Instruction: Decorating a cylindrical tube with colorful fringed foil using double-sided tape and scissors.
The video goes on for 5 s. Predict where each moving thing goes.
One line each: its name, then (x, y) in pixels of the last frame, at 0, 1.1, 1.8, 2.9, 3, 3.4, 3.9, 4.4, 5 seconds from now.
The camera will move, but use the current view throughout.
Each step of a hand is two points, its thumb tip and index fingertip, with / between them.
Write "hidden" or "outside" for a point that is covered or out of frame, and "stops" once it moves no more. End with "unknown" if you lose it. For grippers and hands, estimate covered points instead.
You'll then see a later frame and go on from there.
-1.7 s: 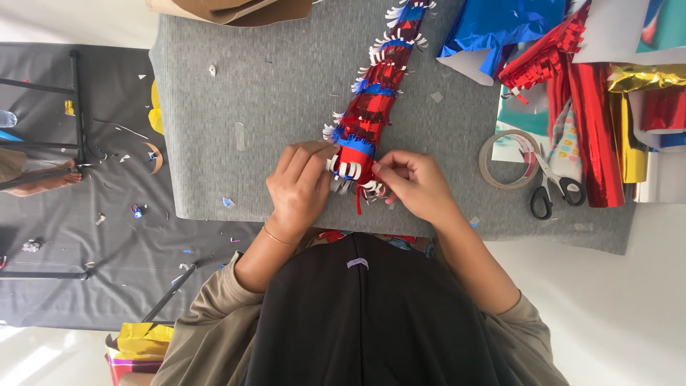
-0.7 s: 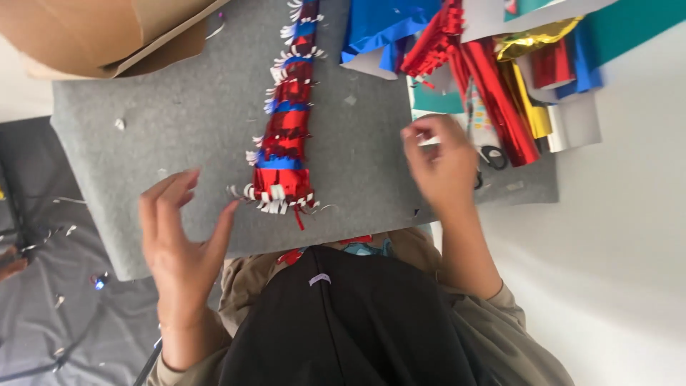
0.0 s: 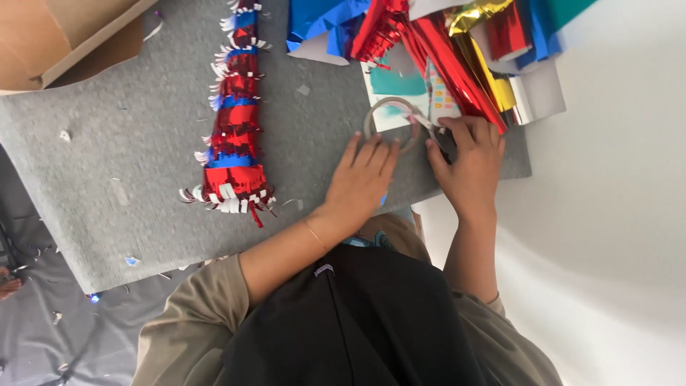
roll of tape: (391, 124) (352, 190) (318, 171) (353, 175) (354, 179) (349, 177) (354, 165) (353, 157) (360, 147)
black-handled scissors: (437, 133) (437, 133) (437, 133) (437, 133) (437, 133) (438, 145) (402, 185) (400, 181) (381, 119)
left hand: (385, 178)/(397, 144) (341, 226)/(342, 217) (328, 206)/(325, 192) (359, 182)/(360, 180) (354, 180)/(356, 176) (345, 180)/(348, 176) (349, 172)/(352, 168) (349, 163)/(352, 159) (288, 185)/(312, 176)
right hand: (432, 139)/(441, 123) (355, 159)/(352, 145) (329, 193)/(330, 186) (415, 166)/(416, 152) (452, 143)/(456, 133) (445, 158)/(445, 141) (412, 206)/(401, 174) (405, 197)/(392, 174) (377, 136)/(383, 122)

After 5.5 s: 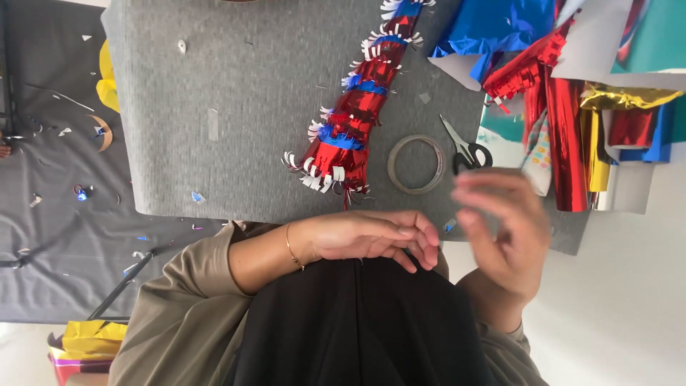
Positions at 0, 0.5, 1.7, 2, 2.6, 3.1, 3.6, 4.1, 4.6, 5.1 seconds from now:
red and blue fringed foil cone: (361, 99) (361, 99) (369, 106) (364, 108) (372, 117) (374, 111) (382, 107) stops
small piece of clear tape: (421, 236) (416, 230) (368, 179) (370, 179) hidden hidden hidden hidden hidden hidden
left hand: (407, 232)/(435, 245) (406, 232)/(429, 240) (328, 159)/(326, 148) (317, 157)/(324, 138) (334, 169)/(333, 142) (333, 168)/(331, 146) (329, 166)/(332, 153) (337, 170)/(346, 168) (349, 179)/(356, 176) (349, 178)/(356, 173)
right hand: (460, 208)/(457, 190) (420, 229)/(418, 229) (365, 181)/(396, 148) (368, 179)/(401, 147) (385, 191)/(413, 159) (384, 180)/(413, 147) (394, 192)/(426, 168) (405, 198)/(434, 177) (406, 186)/(405, 171) (379, 180)/(393, 155)

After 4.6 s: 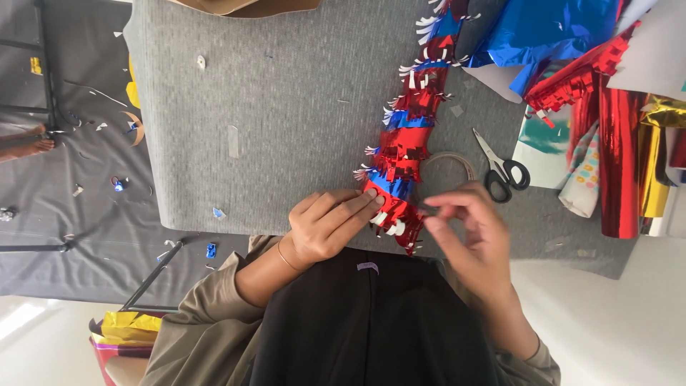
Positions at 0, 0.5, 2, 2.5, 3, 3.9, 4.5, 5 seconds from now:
left hand: (369, 208)/(376, 204) (369, 207)/(377, 200) (366, 194)/(372, 181) (387, 197)/(394, 196) (396, 201)/(400, 200) stops
right hand: (430, 216)/(430, 198) (402, 207)/(418, 181) (409, 193)/(437, 172) (413, 190)/(447, 172) (415, 188)/(446, 176) (405, 190)/(416, 193) stops

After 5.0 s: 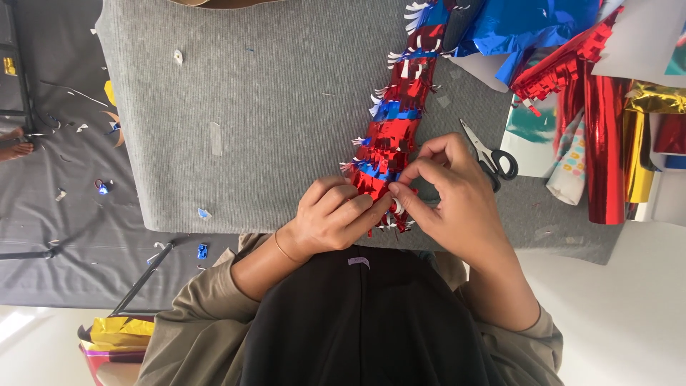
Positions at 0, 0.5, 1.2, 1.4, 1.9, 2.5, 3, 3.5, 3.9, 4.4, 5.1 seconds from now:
roll of tape: (434, 170) (434, 170) (434, 170) (434, 170) (434, 170) (434, 170) (434, 170) (434, 170) (434, 170) (478, 217) (471, 249)
left hand: (387, 196)/(388, 198) (388, 200)/(389, 202) (380, 199)/(387, 199) (380, 196)/(385, 195) (340, 174)/(365, 163) (383, 188)/(351, 174) (349, 176)/(360, 182) (346, 177)/(369, 180) (352, 185)/(371, 182) (415, 261)/(430, 231) (472, 284)/(482, 293)
right hand: (395, 182)/(407, 185) (393, 179)/(408, 182) (396, 177)/(423, 173) (407, 178)/(430, 180) (462, 190)/(475, 190) (396, 203)/(405, 200) (385, 190)/(390, 192) (390, 180)/(400, 187) (452, 174)/(475, 163) (521, 210)/(537, 204) (507, 225)/(514, 221)

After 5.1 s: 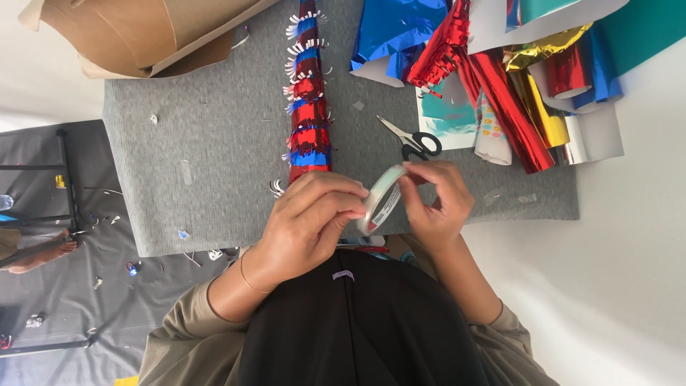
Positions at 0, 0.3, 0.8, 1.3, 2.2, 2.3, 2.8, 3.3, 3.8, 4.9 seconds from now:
roll of tape: (384, 198) (383, 189) (380, 185) (377, 174) (414, 114) (416, 102) (363, 95) stops
black-handled scissors: (411, 140) (411, 140) (430, 157) (425, 179) (435, 123) (429, 122) stops
small piece of clear tape: hidden hidden hidden hidden (282, 140) (281, 143) (296, 155) (355, 153) (339, 168) (325, 162)
left hand: (358, 205)/(366, 210) (366, 187)/(370, 185) (370, 176)/(373, 175) (374, 170)/(373, 169) (270, 134)/(279, 113) (266, 137)/(276, 109) (283, 153)/(296, 121) (254, 229)/(220, 173) (301, 190)/(285, 175) (303, 176)/(311, 171)
right hand: (403, 169)/(407, 164) (403, 161)/(398, 150) (432, 167)/(429, 148) (439, 201)/(428, 168) (433, 136)/(440, 120) (434, 131)/(440, 123) (294, 158)/(293, 161) (361, 149)/(365, 146) (348, 168)/(345, 165) (328, 163)/(334, 159)

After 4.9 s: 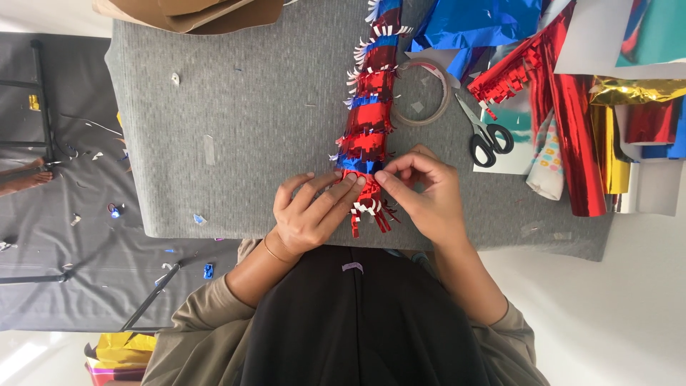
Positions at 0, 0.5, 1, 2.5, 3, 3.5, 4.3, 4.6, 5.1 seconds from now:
red and blue fringed foil cone: (371, 116) (371, 114) (372, 115) outside outside outside outside outside outside
roll of tape: (419, 92) (419, 92) (419, 92) (419, 92) (419, 92) (419, 92) (419, 92) (419, 92) (403, 114)
left hand: (352, 189)/(361, 184) (353, 189)/(362, 182) (354, 185)/(367, 181) (298, 47)/(328, 36) outside outside outside (317, 11)/(323, 12) (383, 38)/(394, 22)
right hand: (378, 175)/(384, 171) (375, 168)/(388, 168) (376, 167)/(387, 166) outside unknown

